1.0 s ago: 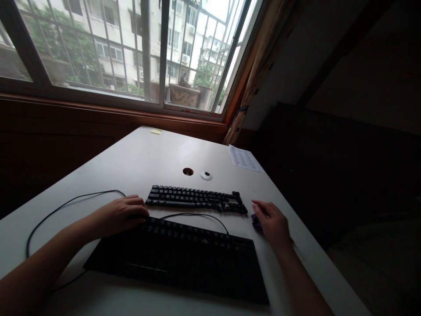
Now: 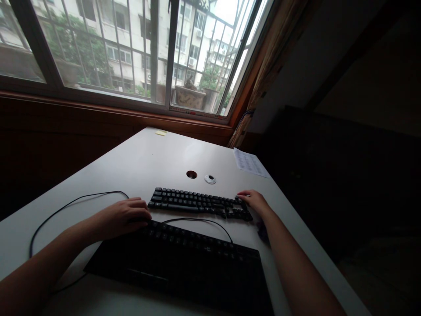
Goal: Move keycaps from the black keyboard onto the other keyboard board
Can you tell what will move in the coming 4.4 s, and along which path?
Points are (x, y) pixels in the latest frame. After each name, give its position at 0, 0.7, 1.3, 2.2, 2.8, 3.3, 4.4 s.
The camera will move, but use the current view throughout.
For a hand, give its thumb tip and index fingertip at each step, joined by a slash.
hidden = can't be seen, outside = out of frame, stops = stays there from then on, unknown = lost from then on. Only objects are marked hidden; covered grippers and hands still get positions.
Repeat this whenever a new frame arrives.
black keycap: (237, 197) (237, 197) (236, 197) (243, 196) (258, 250) (256, 260) (254, 262)
right hand: (239, 196)/(237, 196) (242, 194)/(241, 194) (235, 194)/(235, 195) (244, 195)/(244, 193) (261, 253)/(258, 247) (259, 266)/(256, 260) (258, 268)/(254, 266)

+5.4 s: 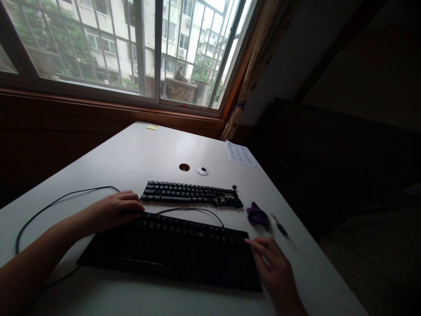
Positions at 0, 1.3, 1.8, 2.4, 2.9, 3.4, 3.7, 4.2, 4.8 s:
right hand: (256, 250)/(246, 242) (249, 247)/(245, 240) (249, 247)/(251, 245) (251, 246)/(248, 239) (247, 247)/(250, 240) (247, 247)/(249, 246) (246, 247)/(247, 239) (246, 249)/(245, 248) (244, 250)/(243, 244)

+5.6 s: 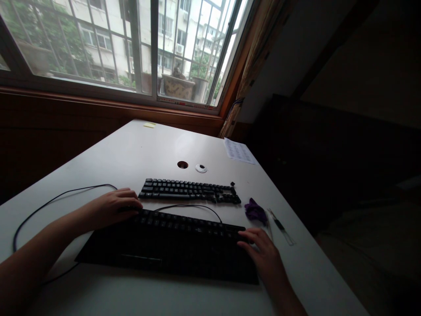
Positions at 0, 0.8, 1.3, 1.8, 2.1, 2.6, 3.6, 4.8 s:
right hand: (241, 241)/(239, 234) (245, 241)/(242, 237) (244, 241)/(243, 235) (243, 243)/(250, 240) (245, 242)/(245, 236) (248, 240)/(246, 231) (242, 240)/(241, 232) (245, 240)/(240, 234)

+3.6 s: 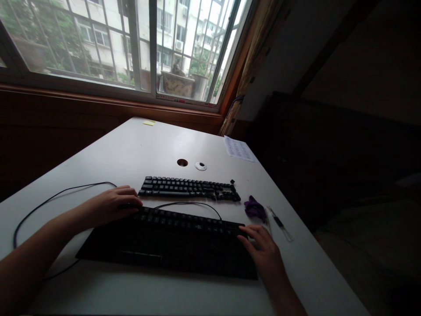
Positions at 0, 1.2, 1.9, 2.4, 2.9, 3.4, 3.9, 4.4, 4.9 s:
right hand: (242, 237)/(240, 229) (244, 237)/(239, 231) (256, 238)/(248, 232) (251, 241)/(241, 235) (253, 239)/(240, 236) (254, 240)/(241, 233) (254, 241)/(242, 235) (253, 241)/(242, 235) (249, 242)/(241, 231)

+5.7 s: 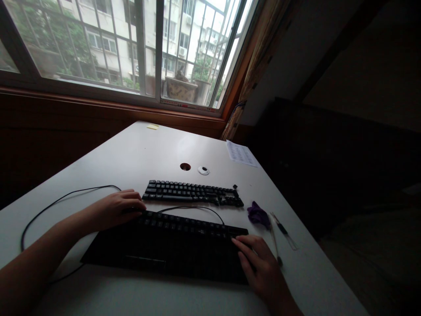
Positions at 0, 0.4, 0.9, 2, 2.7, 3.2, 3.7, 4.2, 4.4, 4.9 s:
black keycap: (235, 187) (235, 187) (235, 187) (242, 188) (251, 211) (255, 233) (251, 239) stops
right hand: (243, 255)/(233, 241) (242, 253)/(232, 242) (254, 202)/(248, 197) (243, 188)/(242, 188) (262, 213)/(259, 209) (256, 236)/(256, 232) (253, 242)/(250, 238) stops

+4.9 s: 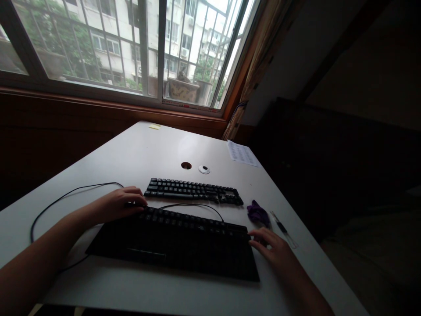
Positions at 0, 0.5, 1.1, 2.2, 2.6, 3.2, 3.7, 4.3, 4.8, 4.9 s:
right hand: (251, 241)/(248, 237) (256, 231)/(254, 222) (249, 232)/(247, 224) (249, 232)/(247, 223) (248, 233)/(246, 224) stops

